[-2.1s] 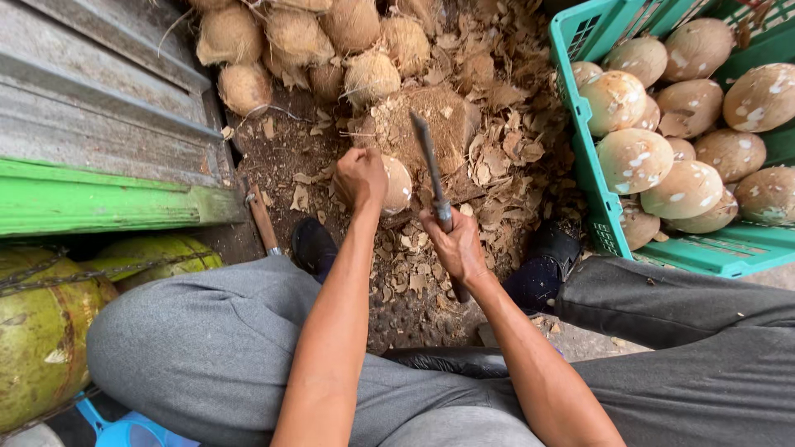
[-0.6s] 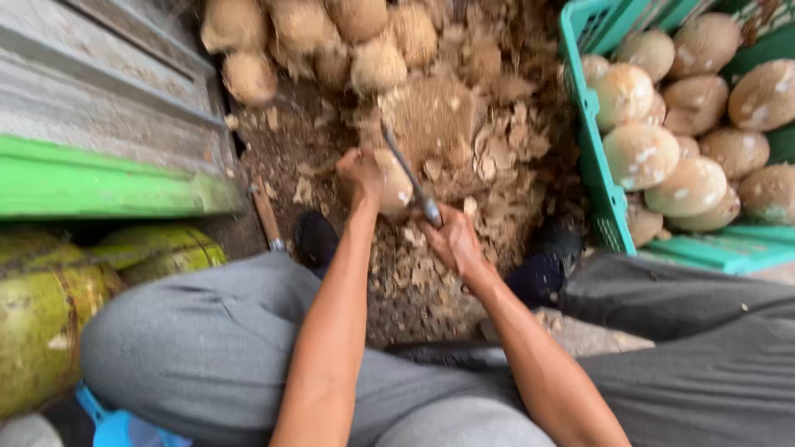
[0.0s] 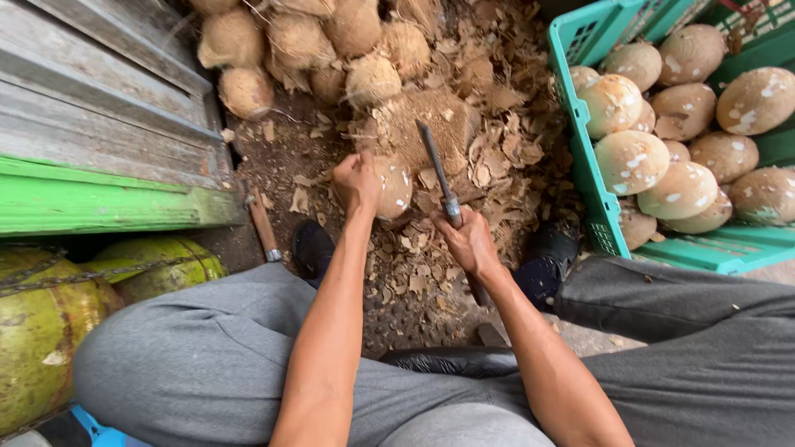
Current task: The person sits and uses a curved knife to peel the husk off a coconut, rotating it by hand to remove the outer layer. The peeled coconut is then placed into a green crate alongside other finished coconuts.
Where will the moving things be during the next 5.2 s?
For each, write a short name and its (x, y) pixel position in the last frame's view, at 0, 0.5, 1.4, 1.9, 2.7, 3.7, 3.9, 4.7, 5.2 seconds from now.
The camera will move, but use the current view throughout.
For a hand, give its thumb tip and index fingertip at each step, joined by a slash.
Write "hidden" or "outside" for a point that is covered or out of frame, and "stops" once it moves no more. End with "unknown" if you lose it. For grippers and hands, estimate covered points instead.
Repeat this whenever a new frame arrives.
curved knife with dark handle: (451, 206) (434, 212) (432, 213) (447, 209) (435, 214) (439, 215) (439, 216) (438, 223) (459, 215)
left hand: (364, 154)/(372, 173) (367, 147)/(374, 168) (370, 157)/(378, 165) (388, 162)/(370, 167) (378, 144)/(381, 151) (351, 164)/(355, 175) (358, 163)/(359, 166) (367, 152)/(375, 168) (372, 149)/(376, 162)
right hand: (434, 215)/(443, 233) (425, 211)/(435, 235) (420, 218)/(434, 241) (430, 223)/(449, 238) (423, 222)/(428, 237) (433, 229)/(443, 243) (425, 229)/(435, 244) (427, 229)/(443, 250) (453, 223)/(449, 232)

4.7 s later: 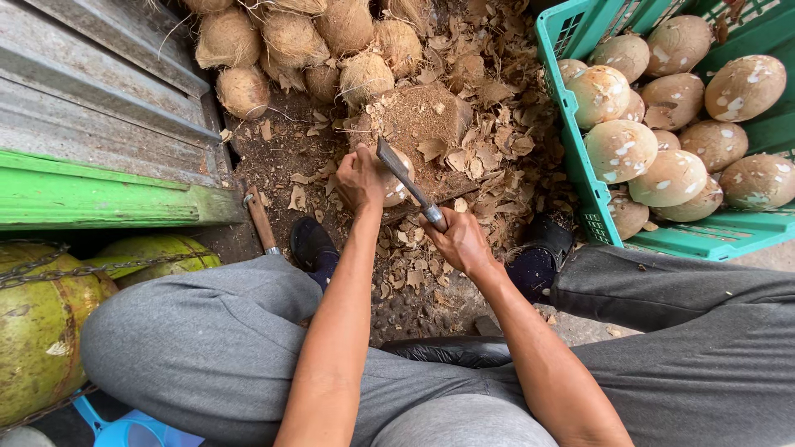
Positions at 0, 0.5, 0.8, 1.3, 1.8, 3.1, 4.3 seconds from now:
curved knife with dark handle: (432, 214) (454, 205) (452, 204) (450, 205) (450, 201) (442, 209) (441, 210)
left hand: (361, 146)/(370, 162) (366, 143)/(370, 156) (388, 148)/(365, 161) (374, 142)/(379, 148) (378, 139)/(384, 162) (384, 163)/(378, 146) (372, 157)/(370, 157)
right hand: (422, 219)/(438, 239) (448, 213)/(444, 223) (439, 217)/(442, 232) (435, 218)/(447, 229) (434, 213)/(443, 224) (433, 218)/(444, 236) (434, 222)/(440, 233)

